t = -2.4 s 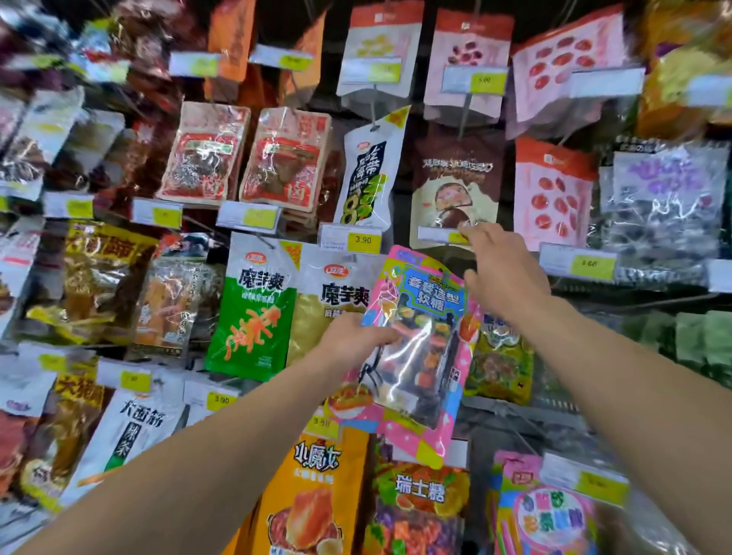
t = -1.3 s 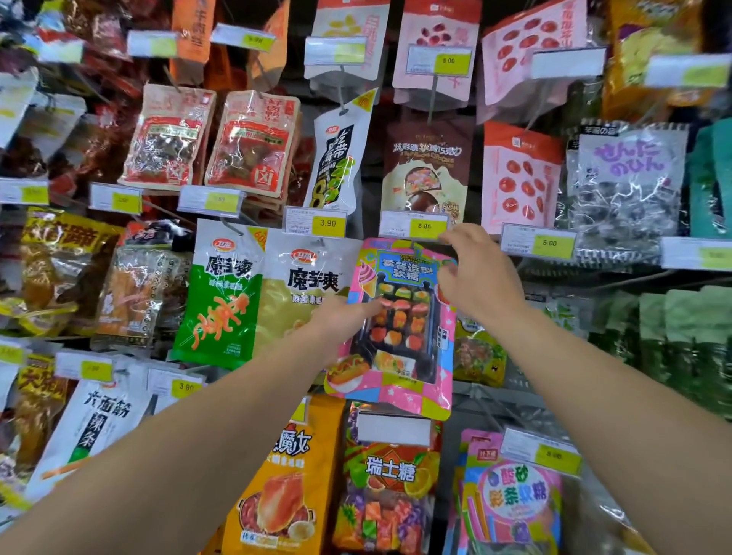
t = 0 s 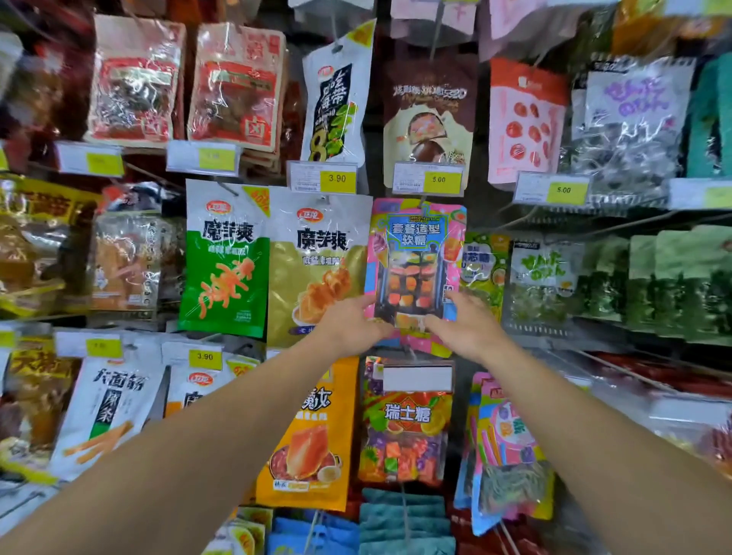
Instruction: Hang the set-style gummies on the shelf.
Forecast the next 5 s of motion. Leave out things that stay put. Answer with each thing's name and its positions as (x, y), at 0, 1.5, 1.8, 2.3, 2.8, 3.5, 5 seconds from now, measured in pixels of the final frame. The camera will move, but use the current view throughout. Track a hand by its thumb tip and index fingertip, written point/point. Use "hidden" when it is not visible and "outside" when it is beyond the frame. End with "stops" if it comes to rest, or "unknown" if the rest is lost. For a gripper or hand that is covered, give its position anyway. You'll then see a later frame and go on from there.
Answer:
pink set-style gummy pack: (414, 275) hidden hidden hidden hidden hidden (402, 255)
left hand: (392, 323)/(376, 296) outside outside outside outside outside outside
right hand: (423, 316)/(448, 291) outside outside outside outside outside outside

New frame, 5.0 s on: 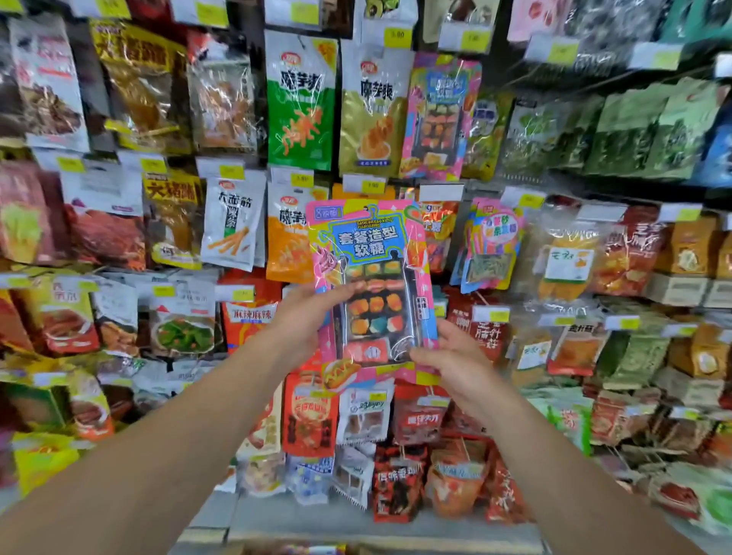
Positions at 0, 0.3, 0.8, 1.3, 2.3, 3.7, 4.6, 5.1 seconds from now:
pink set-style gummy pack: (372, 295) (397, 218) (395, 161) (415, 140) (454, 122) (449, 122) (446, 116) (431, 116)
left hand: (356, 289)/(351, 290) (392, 208)/(376, 213) (383, 151)/(384, 148) (409, 115)/(405, 116) (446, 90)/(441, 91) (439, 98)/(431, 117) (423, 151)/(410, 127) (380, 187)/(376, 167)
right hand: (404, 356)/(407, 326) (421, 283)/(422, 266) (449, 154)/(456, 136) (479, 67)/(485, 27) (495, 25)/(485, 19) (462, 116)/(480, 82) (447, 143)/(462, 130) (403, 196)/(413, 178)

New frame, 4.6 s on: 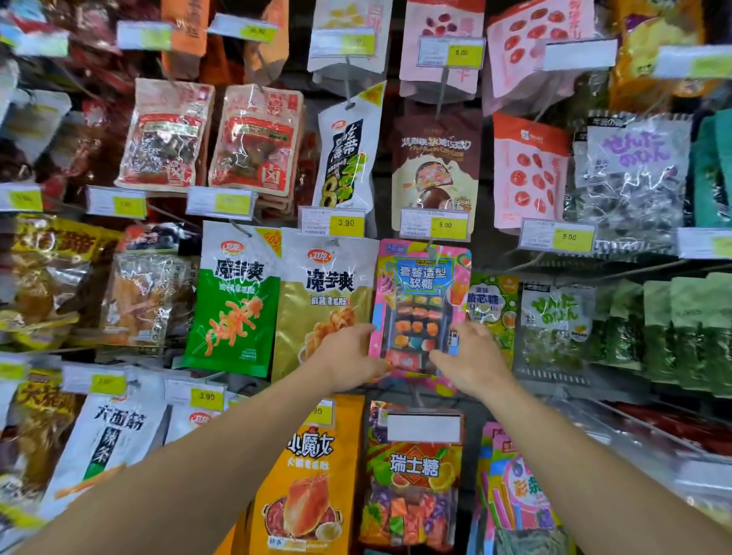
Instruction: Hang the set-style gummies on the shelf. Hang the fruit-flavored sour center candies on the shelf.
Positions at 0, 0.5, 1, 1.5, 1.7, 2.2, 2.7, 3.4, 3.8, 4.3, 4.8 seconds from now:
left hand: (389, 363)/(372, 326) (302, 434)/(306, 392) outside outside outside unknown
right hand: (427, 349)/(450, 329) (349, 446)/(371, 409) outside outside outside unknown

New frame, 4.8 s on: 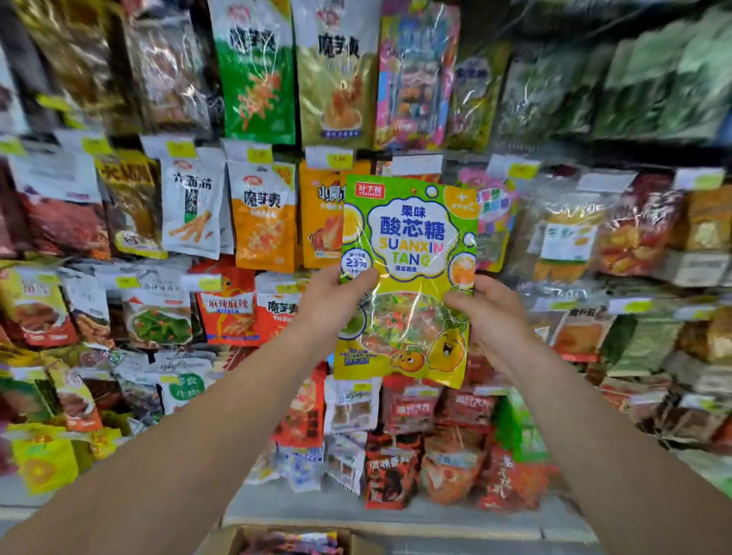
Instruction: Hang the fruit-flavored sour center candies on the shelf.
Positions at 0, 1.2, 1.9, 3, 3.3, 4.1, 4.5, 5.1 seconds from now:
green-yellow sour center candy bag: (406, 280) (482, 71) (536, 64) (534, 76) (535, 76) (522, 76) (515, 66) (490, 75)
left hand: (378, 263)/(379, 266) (460, 49)/(450, 49) (512, 40)/(503, 49) (509, 54)/(475, 63) (507, 57)/(471, 68) (498, 106)/(478, 86) (495, 99)/(479, 87) (444, 201)/(435, 194)
right hand: (441, 299)/(436, 290) (567, 10)/outside outside (551, 54)/(564, 5) (533, 108)/(559, 60) (520, 100)/(533, 95) (512, 101)/(526, 99) (460, 221)/(472, 204)

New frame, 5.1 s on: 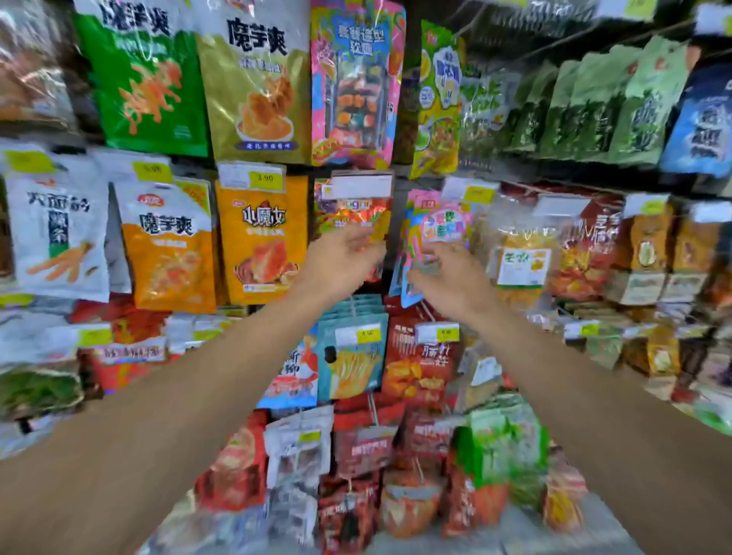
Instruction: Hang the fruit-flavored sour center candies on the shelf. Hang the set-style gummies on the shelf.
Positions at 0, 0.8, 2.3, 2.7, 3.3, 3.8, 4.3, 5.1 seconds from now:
pink set-style gummy pack: hidden outside outside outside outside outside (94, 534) (479, 204)
left hand: (390, 250)/(379, 238) outside outside outside outside outside (92, 550)/(115, 521) (420, 228)/(421, 222)
right hand: (410, 271)/(422, 249) outside outside outside outside outside (164, 536)/(176, 520) (501, 242)/(494, 239)

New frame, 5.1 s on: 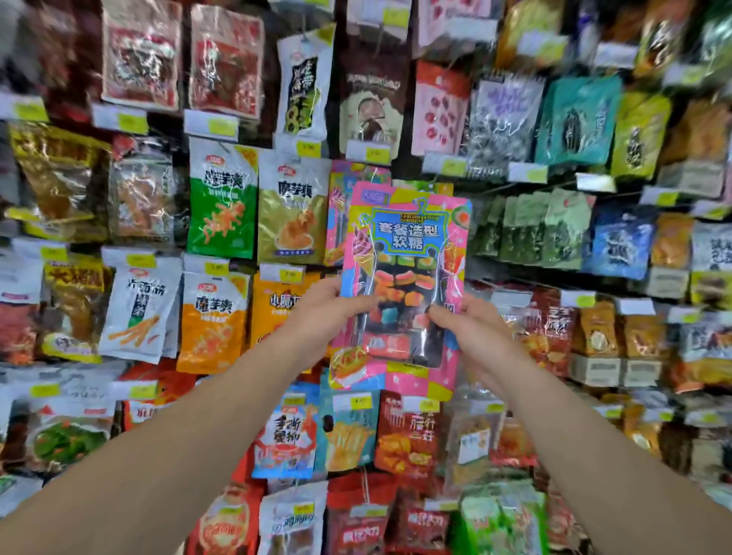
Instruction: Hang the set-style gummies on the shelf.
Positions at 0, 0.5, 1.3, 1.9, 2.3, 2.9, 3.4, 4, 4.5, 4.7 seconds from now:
pink set-style gummy pack: (400, 289) (404, 247) (422, 233) (431, 222) (430, 223) (438, 226) (427, 221) (366, 221) (354, 217) (358, 214)
white and yellow price tag holder: (368, 152) (368, 152) (368, 152) (368, 152) (368, 152) (368, 152) (368, 152) (371, 150) (366, 135) (366, 136)
white and yellow price tag holder: (444, 165) (444, 165) (447, 155) (449, 149) (449, 153) (448, 163) stops
left hand: (378, 301)/(379, 298) (393, 223)/(394, 228) (419, 208)/(410, 211) (428, 193)/(408, 197) (430, 195)/(412, 201) (430, 201)/(405, 207) (425, 210)/(416, 210) (359, 199)/(349, 201) (348, 196)/(340, 200) (355, 197)/(348, 199)
right hand: (429, 311)/(424, 309) (440, 238)/(449, 231) (456, 177)/(458, 151) (469, 151)/(462, 152) (470, 158)/(462, 153) (451, 223)/(466, 202) (449, 217)/(461, 187) (394, 173)/(389, 140) (392, 140)/(384, 139) (392, 139)/(385, 138)

